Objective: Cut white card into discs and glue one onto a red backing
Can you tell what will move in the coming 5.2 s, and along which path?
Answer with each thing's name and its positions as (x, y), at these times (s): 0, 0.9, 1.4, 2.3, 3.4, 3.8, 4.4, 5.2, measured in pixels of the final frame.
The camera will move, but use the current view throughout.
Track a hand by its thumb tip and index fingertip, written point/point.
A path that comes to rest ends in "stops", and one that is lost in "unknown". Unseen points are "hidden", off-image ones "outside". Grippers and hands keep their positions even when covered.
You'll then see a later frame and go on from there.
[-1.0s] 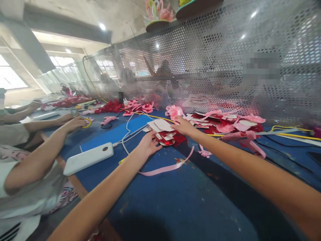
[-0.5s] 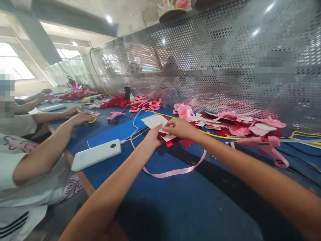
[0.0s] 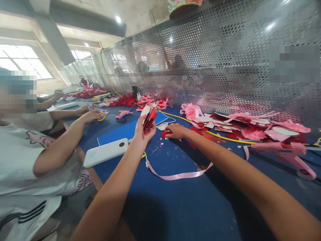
stack of red and white cards: (149, 118) (147, 113) (165, 125) (163, 128) (165, 129) (167, 130) (168, 131) (170, 130)
small pile of red and white scraps: (166, 131) (184, 153) (184, 153) (184, 153) (184, 153) (184, 153) (184, 153) (184, 160)
left hand: (146, 115)/(147, 116) (154, 122)/(153, 114) (162, 122)/(165, 119) (161, 126)/(165, 126) (163, 128)/(167, 126) (164, 128)/(167, 126) stops
right hand: (165, 135)/(166, 131) (165, 133)/(166, 132) (183, 135)/(188, 139) (189, 129)/(190, 126) unknown

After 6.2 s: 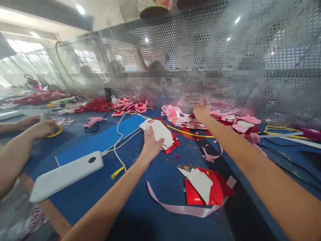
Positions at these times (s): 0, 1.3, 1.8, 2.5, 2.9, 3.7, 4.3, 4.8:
tapered white card: hidden (224, 148) (230, 142) (253, 164) outside (318, 202) outside outside
right hand: (192, 113)/(194, 108) (310, 228)/(298, 212) outside unknown

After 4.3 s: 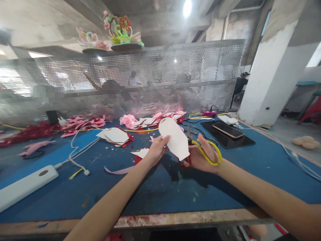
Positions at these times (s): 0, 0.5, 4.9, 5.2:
tapered white card: (174, 138) (180, 142) hidden (111, 136)
red and yellow handled scissors: (194, 145) (200, 148) hidden hidden
left hand: (172, 137)/(174, 138) (177, 141)/(180, 141) (136, 124)/(137, 124) (146, 125)/(148, 122)
right hand: (198, 132)/(184, 152) (199, 133)/(194, 162) unknown

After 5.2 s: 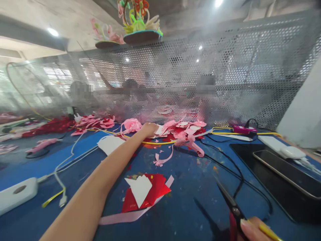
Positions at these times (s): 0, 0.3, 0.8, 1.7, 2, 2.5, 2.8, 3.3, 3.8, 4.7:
red and yellow handled scissors: hidden hidden (246, 218) outside outside outside outside outside outside outside
notched white card with red back: hidden hidden (137, 104) outside hidden outside hidden hidden hidden hidden
left hand: (155, 134)/(158, 131) (156, 126)/(157, 127) (149, 118)/(153, 119) (164, 159)/(170, 156) (178, 165)/(182, 165) (135, 155)/(142, 159) (163, 169)/(157, 166) (181, 182)/(163, 169) outside/(211, 212) outside/(221, 221)

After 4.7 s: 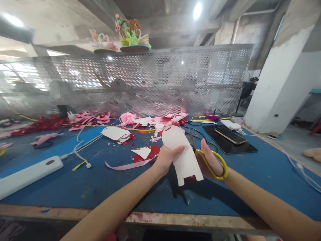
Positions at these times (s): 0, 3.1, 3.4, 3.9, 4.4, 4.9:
red and yellow handled scissors: (201, 155) (187, 144) (187, 145) (194, 137) (194, 146) (195, 145)
notched white card with red back: (182, 153) hidden hidden (120, 128) stops
white card with red back: hidden (143, 109) (151, 114) (185, 125) (158, 123) (170, 129)
left hand: (185, 147)/(183, 144) (136, 104)/(136, 109) (145, 112)/(143, 117) (179, 131)/(179, 131) (160, 125)/(160, 126) (172, 133)/(172, 134)
right hand: (199, 138)/(176, 159) (186, 140)/(195, 155) (184, 143)/(191, 156) (183, 129)/(180, 129) (198, 134)/(192, 157) (199, 132)/(191, 156)

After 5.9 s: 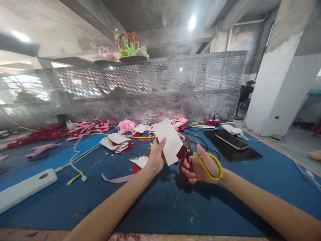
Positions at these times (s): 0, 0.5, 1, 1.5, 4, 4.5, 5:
red and yellow handled scissors: (194, 157) (196, 158) (197, 161) (201, 160) hidden (190, 152) (204, 146)
white card with red back: (169, 141) (174, 150) (173, 149) (179, 155) hidden (118, 138) (118, 138)
white card with red back: hidden hidden hidden hidden hidden (169, 134) (186, 148)
left hand: (167, 139)/(164, 135) (176, 145)/(177, 145) (174, 144)/(175, 142) (180, 151)/(181, 147) unknown
right hand: (198, 142)/(190, 167) (199, 143)/(191, 170) (192, 146)/(197, 170) (195, 144)/(195, 176) unknown

